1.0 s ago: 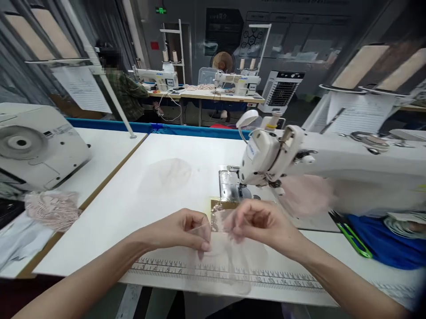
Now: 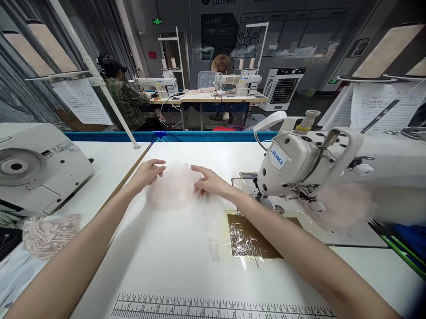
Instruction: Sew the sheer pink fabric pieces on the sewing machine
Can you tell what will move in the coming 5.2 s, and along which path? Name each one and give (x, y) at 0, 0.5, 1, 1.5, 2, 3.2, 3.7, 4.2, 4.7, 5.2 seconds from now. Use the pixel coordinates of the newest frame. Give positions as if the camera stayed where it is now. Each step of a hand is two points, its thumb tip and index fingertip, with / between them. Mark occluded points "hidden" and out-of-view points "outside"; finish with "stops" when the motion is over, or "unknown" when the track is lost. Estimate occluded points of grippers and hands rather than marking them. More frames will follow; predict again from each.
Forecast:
sheer pink fabric piece: (176, 187) (182, 186) (188, 186) (194, 191) (181, 187) stops
sheer pink fabric piece: hidden hidden hidden hidden hidden (342, 200) outside outside outside (293, 285)
left hand: (166, 168)/(166, 165) (174, 175)/(178, 170) (180, 180)/(185, 168) (197, 175)/(198, 165) unknown
right hand: (197, 185)/(191, 167) (197, 183)/(189, 167) (205, 190)/(202, 176) (202, 223)/(192, 207) (345, 215)/(327, 207) (364, 200)/(346, 195) (393, 306)/(403, 313) (311, 253)/(337, 274) (309, 251)/(319, 268) (289, 236)/(292, 240)

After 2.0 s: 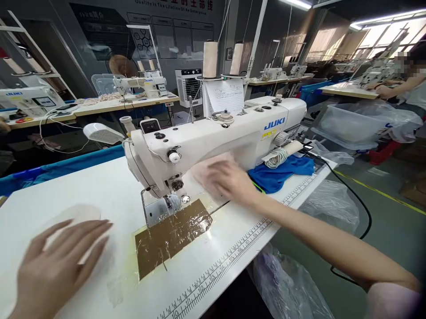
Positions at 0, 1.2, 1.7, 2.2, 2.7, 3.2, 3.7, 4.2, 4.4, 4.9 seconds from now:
sheer pink fabric piece: hidden (211, 173) (250, 242) (213, 275) (184, 287) (179, 271) (178, 262) stops
right hand: (213, 184)/(205, 183) (220, 168)/(213, 168) (224, 240)/(233, 238) (172, 239)/(202, 238) (164, 242)/(184, 246) (174, 228)/(180, 228) (172, 226)/(171, 226) stops

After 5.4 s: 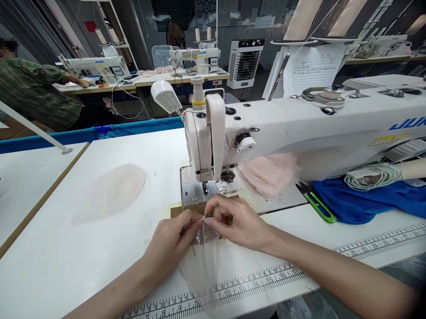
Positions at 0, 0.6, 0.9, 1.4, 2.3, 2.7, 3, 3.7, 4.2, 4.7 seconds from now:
sheer pink fabric piece: (209, 255) (209, 255) (208, 255) (207, 262) (208, 242) (212, 234) (213, 228) (215, 226) (215, 225) (214, 220)
left hand: (197, 220)/(202, 226) (197, 219)/(201, 226) (198, 220)/(199, 219) (202, 230)/(203, 228) (192, 228)/(207, 219) (201, 220)/(213, 210) (207, 219)/(213, 204) (212, 220)/(211, 197) (211, 219)/(212, 198) (208, 217)/(209, 198)
right hand: (207, 219)/(207, 217) (208, 223)/(203, 219) (208, 221)/(203, 220) (216, 240)/(213, 238) (211, 206)/(209, 213) (224, 197)/(230, 202) (215, 211)/(211, 200) (215, 205)/(213, 199) (215, 204)/(212, 194) (219, 200)/(212, 194)

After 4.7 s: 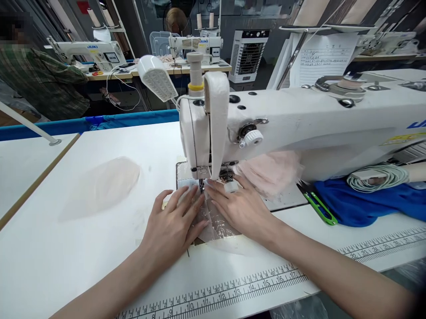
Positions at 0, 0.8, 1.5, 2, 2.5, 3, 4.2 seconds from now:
sheer pink fabric piece: (210, 220) (207, 203) (206, 197) (209, 200) (206, 209) (207, 208) (206, 196)
left hand: (204, 217)/(205, 197) (194, 206)/(201, 208) (189, 197)/(203, 198) (205, 200)/(191, 220) (204, 228)/(206, 229) (203, 237)/(211, 221) (197, 205)/(205, 193)
right hand: (216, 199)/(209, 192) (223, 203)/(223, 211) (221, 194)/(214, 194) (221, 195)/(211, 192) (222, 221)/(223, 229) (220, 223)/(220, 230) (215, 196)/(212, 200)

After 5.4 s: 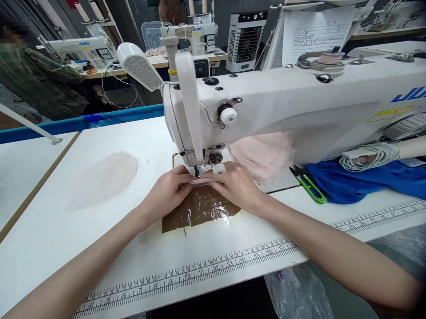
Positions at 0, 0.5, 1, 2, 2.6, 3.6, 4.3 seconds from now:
sheer pink fabric piece: (202, 180) (199, 184) (199, 183) (197, 179) (196, 177) (193, 180) (201, 198)
left hand: (193, 181)/(199, 186) (196, 198)/(203, 192) (195, 196)/(202, 187) (190, 190)/(198, 183) (190, 185)/(197, 179) (194, 191)/(185, 195) (196, 195)/(200, 184)
right hand: (208, 176)/(203, 179) (213, 189)/(210, 196) (213, 186)/(207, 191) (208, 184)/(203, 187) (208, 181)/(203, 184) (215, 185)/(203, 186) (212, 185)/(203, 184)

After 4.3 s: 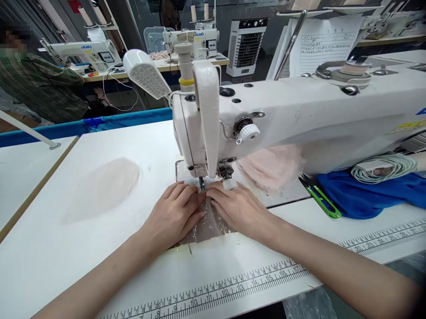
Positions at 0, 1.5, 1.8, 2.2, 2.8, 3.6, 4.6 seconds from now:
sheer pink fabric piece: (207, 211) (208, 211) (210, 211) (205, 203) (207, 210) (204, 206) (204, 197)
left hand: (201, 208)/(206, 196) (206, 240)/(208, 217) (195, 219)/(202, 213) (197, 218)/(206, 211) (194, 223)/(206, 207) (194, 217)/(206, 203) (196, 218)/(208, 205)
right hand: (219, 197)/(208, 196) (218, 200)/(213, 203) (208, 239)/(212, 207) (209, 239)/(211, 211) (217, 213)/(215, 219) (218, 209)/(214, 215) (217, 206)/(210, 206)

